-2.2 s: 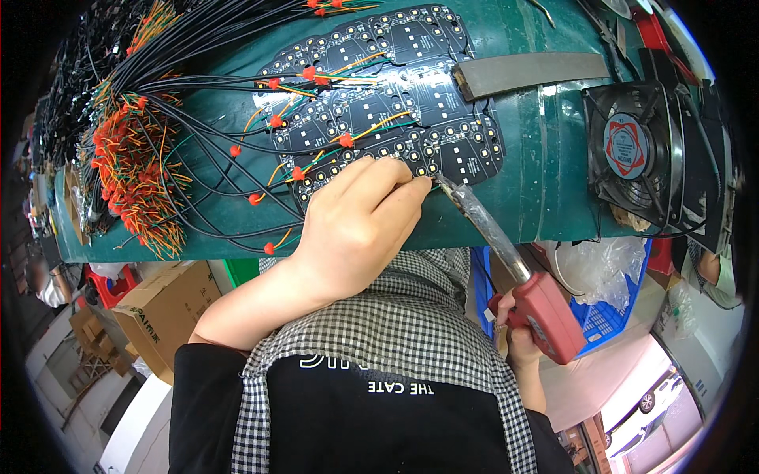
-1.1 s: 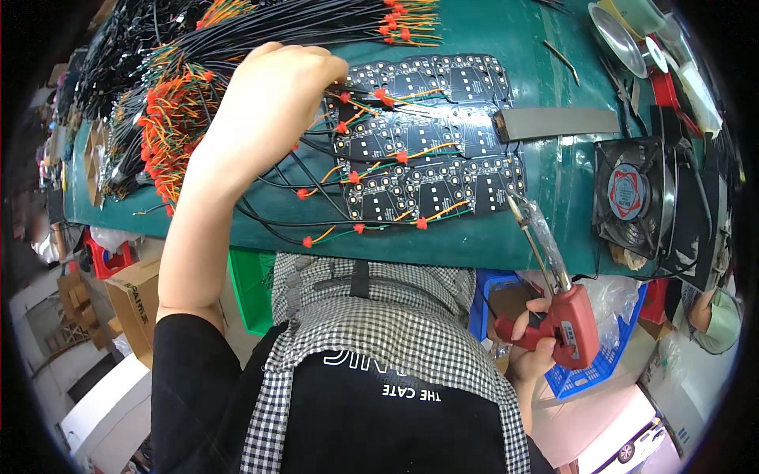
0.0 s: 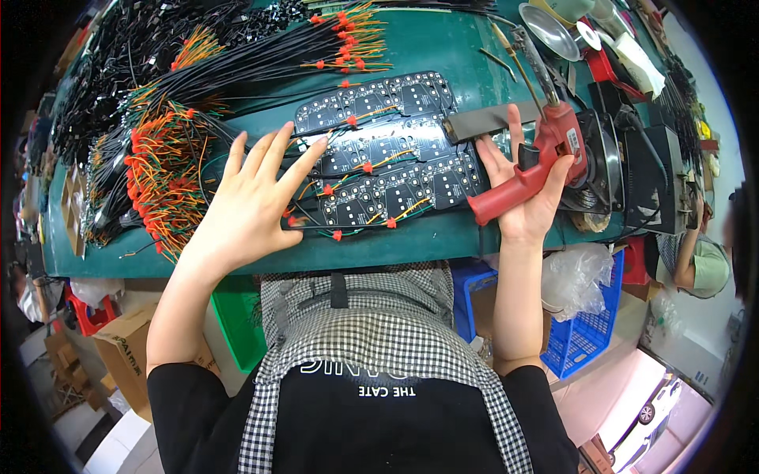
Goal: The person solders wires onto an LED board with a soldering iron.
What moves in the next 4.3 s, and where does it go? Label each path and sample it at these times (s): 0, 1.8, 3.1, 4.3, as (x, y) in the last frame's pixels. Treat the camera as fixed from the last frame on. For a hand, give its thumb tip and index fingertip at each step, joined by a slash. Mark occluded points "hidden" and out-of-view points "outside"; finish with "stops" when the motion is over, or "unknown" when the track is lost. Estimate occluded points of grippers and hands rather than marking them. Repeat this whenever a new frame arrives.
red soldering gun: (555, 140) (540, 164) (529, 171) (473, 228)
black LED board panel with attached wires: (385, 152) (88, 409) hidden hidden
right hand: (574, 158)/(540, 113) (558, 176)/(542, 128) (543, 191)/(514, 150) (436, 267)/(450, 228)

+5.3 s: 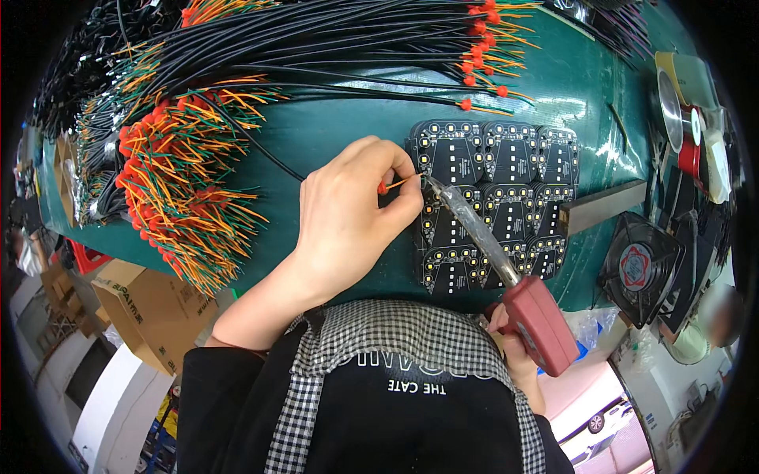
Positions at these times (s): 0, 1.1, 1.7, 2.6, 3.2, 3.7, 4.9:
red soldering gun: (528, 299) (541, 286) (537, 280) (543, 286) (538, 287) (623, 306) (618, 320)
black cable with red plug: (277, 162) (275, 167) (276, 164) (277, 164) (279, 164) (300, 196) (300, 196)
left hand: (409, 186)/(398, 176) (406, 173)/(399, 170) (415, 166)/(405, 164) (417, 165)/(403, 165) (421, 170)/(403, 165) (461, 104)/(439, 106) (532, 68)/(531, 57)
right hand: (484, 341)/(514, 287) (498, 336)/(522, 266) (490, 330)/(524, 266) (497, 333)/(529, 271) (493, 330)/(525, 276) (588, 349)/(586, 292) (594, 352)/(601, 305)

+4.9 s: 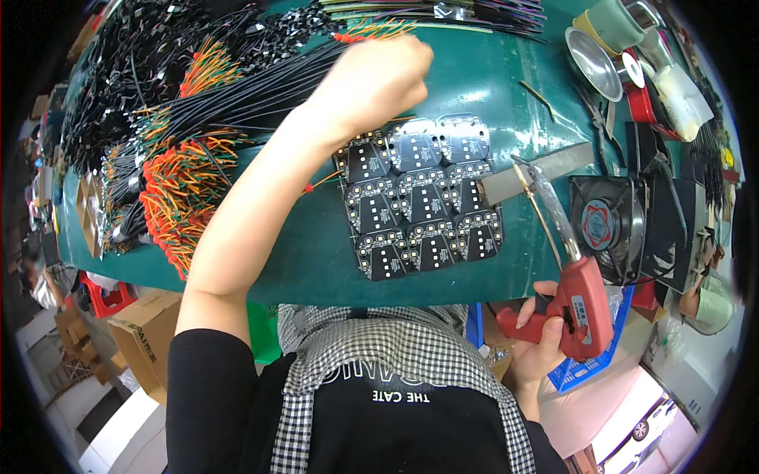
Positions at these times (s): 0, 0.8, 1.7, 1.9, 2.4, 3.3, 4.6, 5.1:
red soldering gun: (581, 282) (540, 267) (505, 256) (508, 258) (518, 262) (511, 264) (557, 268) (557, 252)
black cable with red plug: (279, 128) (281, 175) (289, 175) (290, 176) (291, 176) (295, 176) stops
black cable with red plug: hidden (307, 134) (307, 134) (307, 134) (307, 134) (307, 134) (283, 139) (322, 150)
left hand: (412, 78)/(410, 70) (384, 168)/(386, 160) (378, 184)/(383, 171) (376, 187)/(383, 172) (376, 190)/(383, 173) (377, 194)/(390, 169) (392, 109)/(386, 104) (418, 177)/(432, 159)
right hand: (556, 319)/(562, 274) (515, 313)/(521, 262) (472, 303)/(494, 246) (470, 301)/(493, 252) (491, 306)/(505, 251) (478, 308)/(498, 256) (538, 311)/(540, 260) (536, 299)/(537, 249)

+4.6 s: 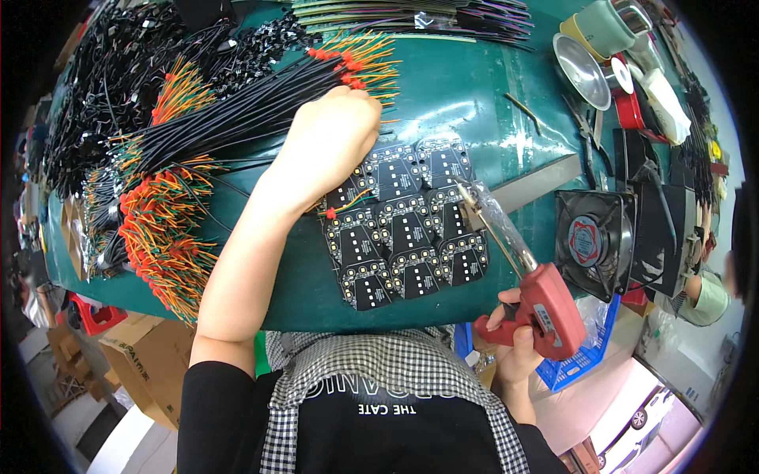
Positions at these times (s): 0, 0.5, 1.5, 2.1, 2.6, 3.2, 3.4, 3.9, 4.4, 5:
red soldering gun: (543, 288) (543, 273) (526, 274) (522, 271) (533, 271) (520, 278) (518, 278) (538, 275) (545, 284) (535, 307)
black cable with red plug: (259, 164) (300, 176) (305, 179) (307, 178) (308, 177) (306, 186) (307, 186) (301, 182) (276, 178) (276, 178)
left hand: (370, 128)/(364, 123) (398, 202)/(413, 183) (399, 200)/(414, 182) (398, 200)/(413, 179) (401, 203)/(411, 184) (399, 210)/(412, 189) (401, 209)/(413, 186) (403, 209)/(420, 191) (364, 105)/(366, 92) (338, 106)/(343, 98)
right hand: (524, 334)/(526, 279) (522, 322)/(523, 268) (500, 318)/(517, 261) (493, 318)/(512, 264) (516, 318)/(517, 266) (494, 322)/(511, 269) (491, 325)/(510, 270) (520, 319)/(524, 270) (525, 326)/(534, 280) (512, 335)/(526, 305)

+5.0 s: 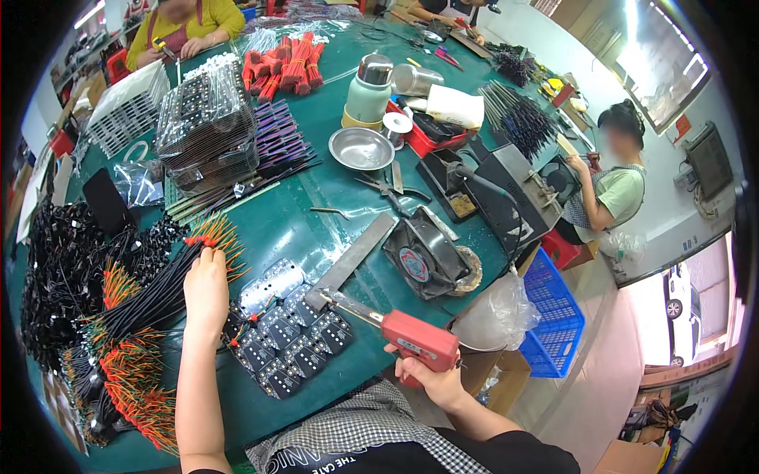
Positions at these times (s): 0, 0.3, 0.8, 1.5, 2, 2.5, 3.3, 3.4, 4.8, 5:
red soldering gun: (403, 332) (407, 336) (415, 328) (384, 358) (368, 376) (372, 375) (374, 376) (372, 378) (396, 353) (405, 351)
black cable with red plug: (172, 282) (167, 293) (174, 327) (189, 377) (202, 377) (203, 378) (202, 377) (203, 377) (197, 374) (197, 374)
left hand: (217, 271)/(217, 265) (219, 271)/(217, 266) (198, 293)/(206, 305) (242, 379)/(240, 371) (249, 384)/(247, 370) (252, 383)/(247, 369) (251, 385)/(249, 369) (253, 386)/(250, 371) (219, 288)/(216, 275) (231, 275)/(229, 264)
right hand: (399, 360)/(397, 334) (404, 363)/(400, 338) (413, 362)/(411, 329) (386, 396)/(382, 355) (362, 414)/(360, 371) (365, 414)/(361, 373) (369, 418)/(367, 371) (368, 419)/(366, 373) (394, 387)/(386, 357) (403, 386)/(393, 351)

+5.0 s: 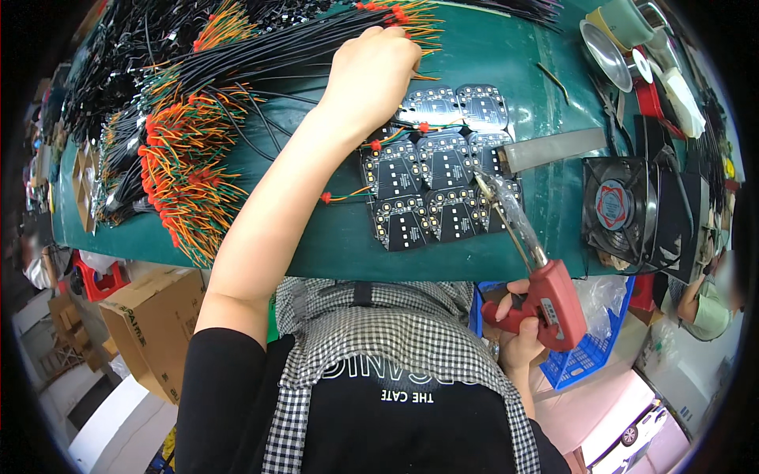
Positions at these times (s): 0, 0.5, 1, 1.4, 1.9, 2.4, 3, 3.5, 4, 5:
red soldering gun: (551, 284) (554, 286) (548, 282) (542, 284) (523, 282) (516, 286) (523, 288) (518, 290) (526, 290) (555, 286)
black cable with red plug: (308, 78) (262, 103) (295, 127) (331, 161) (333, 166) (333, 167) (336, 168) stops
left hand: (403, 69)/(406, 57) (382, 123)/(394, 90) (386, 168)/(391, 160) (392, 207)/(410, 188) (399, 202)/(415, 180) (398, 201)/(416, 179) (403, 202)/(419, 183) (402, 207)/(415, 189) (402, 208)/(418, 186) (405, 54)/(417, 45)
right hand: (531, 323)/(531, 271) (534, 326)/(538, 272) (528, 327)/(532, 271) (521, 329)/(524, 274) (509, 321)/(501, 278) (478, 324)/(502, 276) (495, 326)/(510, 274) (486, 328)/(506, 280) (496, 321)/(509, 276) (536, 321)/(541, 271)

